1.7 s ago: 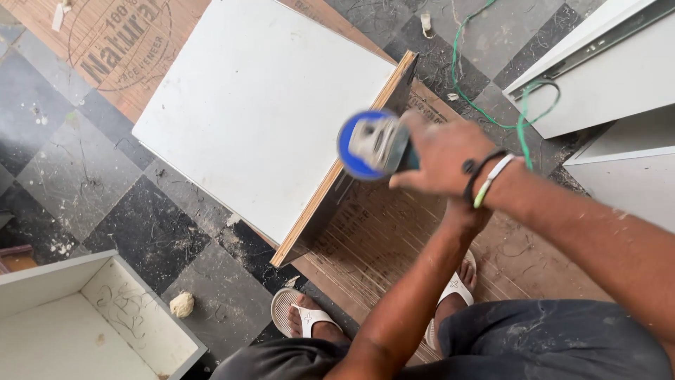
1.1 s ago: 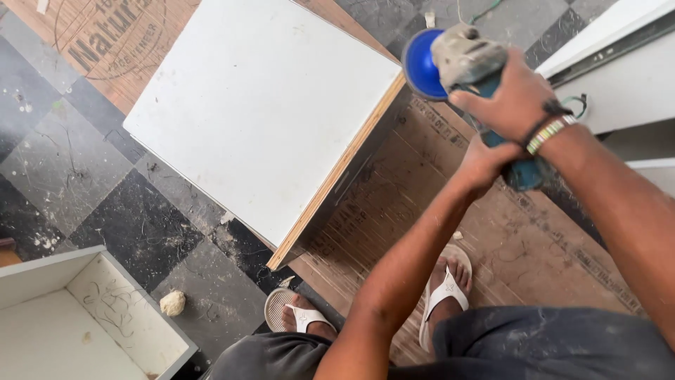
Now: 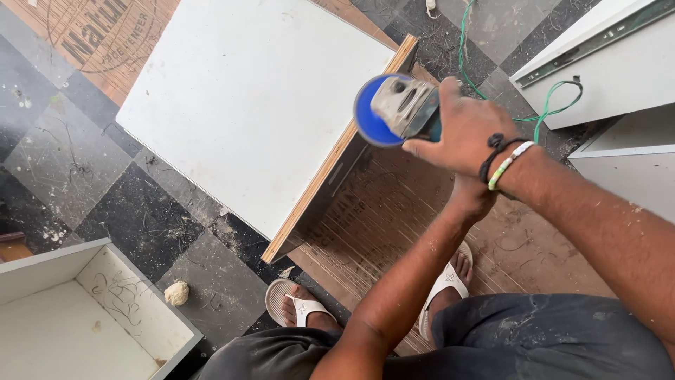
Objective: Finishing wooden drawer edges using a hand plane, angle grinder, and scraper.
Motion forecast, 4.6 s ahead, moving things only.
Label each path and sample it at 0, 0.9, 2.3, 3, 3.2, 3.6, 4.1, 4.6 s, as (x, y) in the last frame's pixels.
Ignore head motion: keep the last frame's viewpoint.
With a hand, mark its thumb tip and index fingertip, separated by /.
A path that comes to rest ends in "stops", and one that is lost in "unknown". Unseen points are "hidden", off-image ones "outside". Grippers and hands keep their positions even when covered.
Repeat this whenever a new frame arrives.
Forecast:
angle grinder: (427, 118) (412, 134) (414, 104) (325, 204) (364, 174) (513, 164) (495, 183) (509, 198)
left hand: (513, 170)/(505, 152) (504, 168)/(500, 152) (475, 131)/(484, 116) (434, 207)/(433, 194) (451, 201)/(442, 182) (512, 230)/(480, 199) (491, 239)/(466, 216) (504, 267)/(487, 234)
right hand: (412, 148)/(448, 102) (402, 163)/(437, 116) (398, 120)/(436, 66) (331, 231)/(342, 179) (372, 191)/(394, 135) (499, 173)/(503, 165) (470, 202)/(476, 193) (494, 210)/(503, 203)

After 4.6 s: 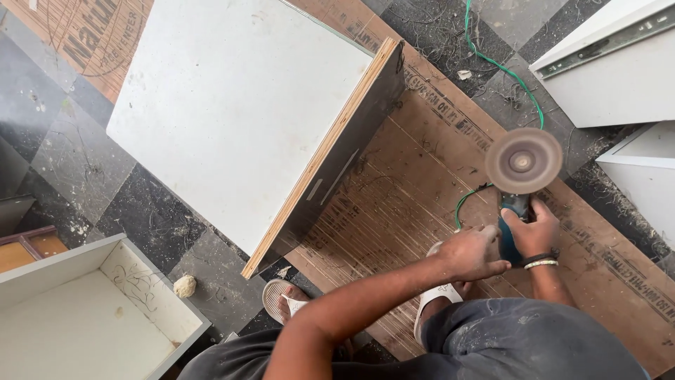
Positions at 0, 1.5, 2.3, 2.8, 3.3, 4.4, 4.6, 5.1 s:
angle grinder: (517, 198) (422, 221) stops
white drawer with dark grey front: (258, 127) (258, 127) (276, 114) (257, 108) (211, 119) (148, 114) (132, 114) (138, 133)
left hand: (507, 269)/(493, 234) (257, 148)/(232, 132) (211, 167)/(213, 177) (211, 181)/(219, 193) (205, 196)/(236, 182) (141, 117)/(161, 92) (107, 98)/(81, 70) (144, 124)/(161, 108)
right hand: (503, 209)/(515, 201) (429, 59)/(434, 16) (444, 3)/(427, 36) unknown

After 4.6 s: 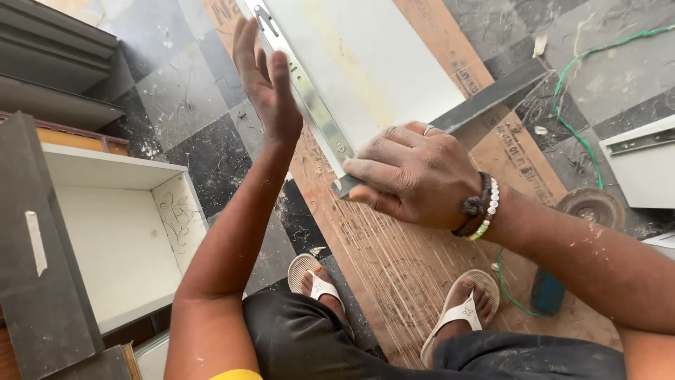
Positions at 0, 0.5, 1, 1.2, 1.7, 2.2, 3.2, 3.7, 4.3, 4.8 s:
white drawer with dark grey front: (364, 74) (347, 87) (361, 77) (364, 87) (306, 127) (332, 121) (372, 109) (386, 126) (400, 142) (278, 186)
hand plane with red handles: hidden hidden hidden hidden hidden hidden hidden outside outside (660, 370)
left hand: (268, 55)/(249, 25) (303, 87)/(307, 78) (301, 86)/(312, 83) (282, 83)/(304, 77) (209, 159)/(232, 119) (252, 173)/(281, 157) (307, 221)/(296, 181) unknown
right hand: (349, 198)/(355, 168) (419, 127)/(422, 97) (596, 23)/(508, 65) (576, 69)/(504, 102) (427, 188)/(421, 160) (429, 223)/(420, 191) (598, 252)/(579, 232) outside outside (644, 340)/(626, 334)

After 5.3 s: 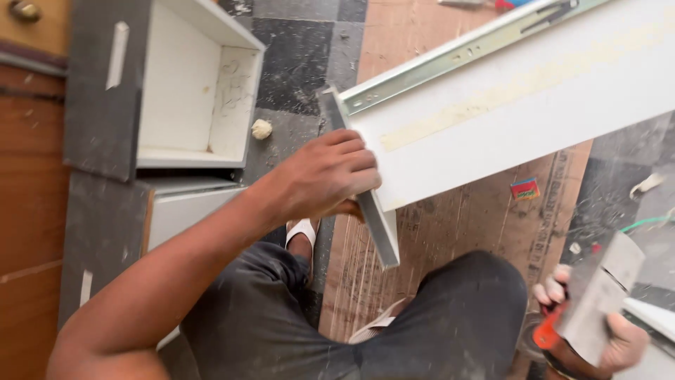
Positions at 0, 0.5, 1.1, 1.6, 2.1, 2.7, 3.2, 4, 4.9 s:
white drawer with dark grey front: (490, 111) (464, 105) (456, 106) (453, 105) (464, 105) (472, 108) (485, 103) (493, 105) (493, 92)
hand plane with red handles: (594, 303) (554, 280) (546, 290) (436, 272) (391, 253) (377, 205) (309, 97) (317, 103) (377, 212)
left hand: (362, 215)/(372, 188) (400, 225)/(419, 208) (388, 239)/(382, 234) (296, 102)/(320, 85) (332, 90)/(352, 108) (338, 86)/(360, 107) (338, 86)/(362, 99) (339, 85)/(362, 99) (337, 78)/(356, 105)
right hand: (614, 320)/(593, 275) (579, 307)/(542, 259) (564, 315)/(551, 266) (447, 294)/(453, 260) (393, 264)/(399, 248) (382, 227)/(394, 217) (305, 100)/(317, 90) (313, 113)/(326, 103) (378, 234)/(387, 220)

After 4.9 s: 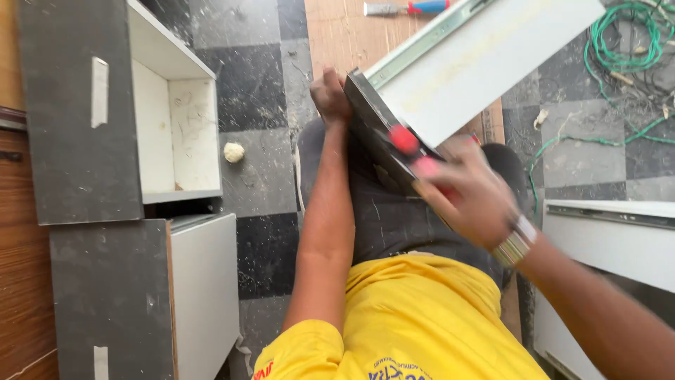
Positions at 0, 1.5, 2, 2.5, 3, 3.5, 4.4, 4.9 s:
white drawer with dark grey front: (469, 69) (460, 68) (463, 91) (472, 83) (469, 87) (464, 87) (461, 89) (469, 75)
hand plane with red handles: (425, 172) (411, 157) (447, 227) (379, 127) (377, 137) (448, 227) (428, 220) (342, 79)
right hand: (425, 193)/(426, 181) (409, 178)/(409, 163) (444, 246)/(442, 230) (380, 154)/(380, 140) (381, 156)/(386, 148) (443, 242)/(444, 228) (424, 238)/(425, 225) (340, 96)/(347, 87)

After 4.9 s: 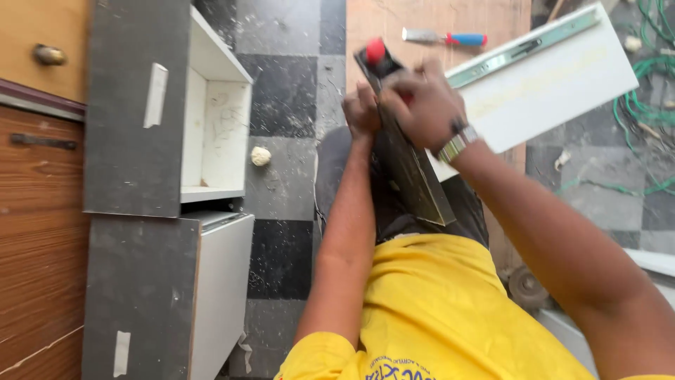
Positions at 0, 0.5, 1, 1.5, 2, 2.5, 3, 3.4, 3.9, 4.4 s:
white drawer with dark grey front: (512, 95) (504, 101) (499, 101) (516, 84) (509, 75) (527, 90) (529, 80) (546, 52) (542, 61) (539, 60)
hand plane with red handles: (390, 87) (428, 177) (452, 223) (393, 78) (381, 19) (518, 60) (509, 54) (506, 53) (507, 58) (498, 49)
left hand: (360, 78)/(374, 98) (358, 79)/(376, 99) (362, 73)/(375, 94) (356, 66)/(366, 81) (360, 60)/(368, 79) (415, 72)/(402, 64) (412, 55)/(407, 58) (409, 51)/(404, 61) (405, 59)/(404, 66) (401, 56)/(395, 58)
right hand: (387, 103)/(393, 95) (427, 193)/(426, 176) (447, 233)/(445, 220) (386, 93)/(388, 85) (369, 26)/(370, 17) (545, 54)/(527, 60) (532, 50)/(517, 52) (525, 53)/(511, 49) (525, 57)/(509, 52) (517, 50)/(503, 45)

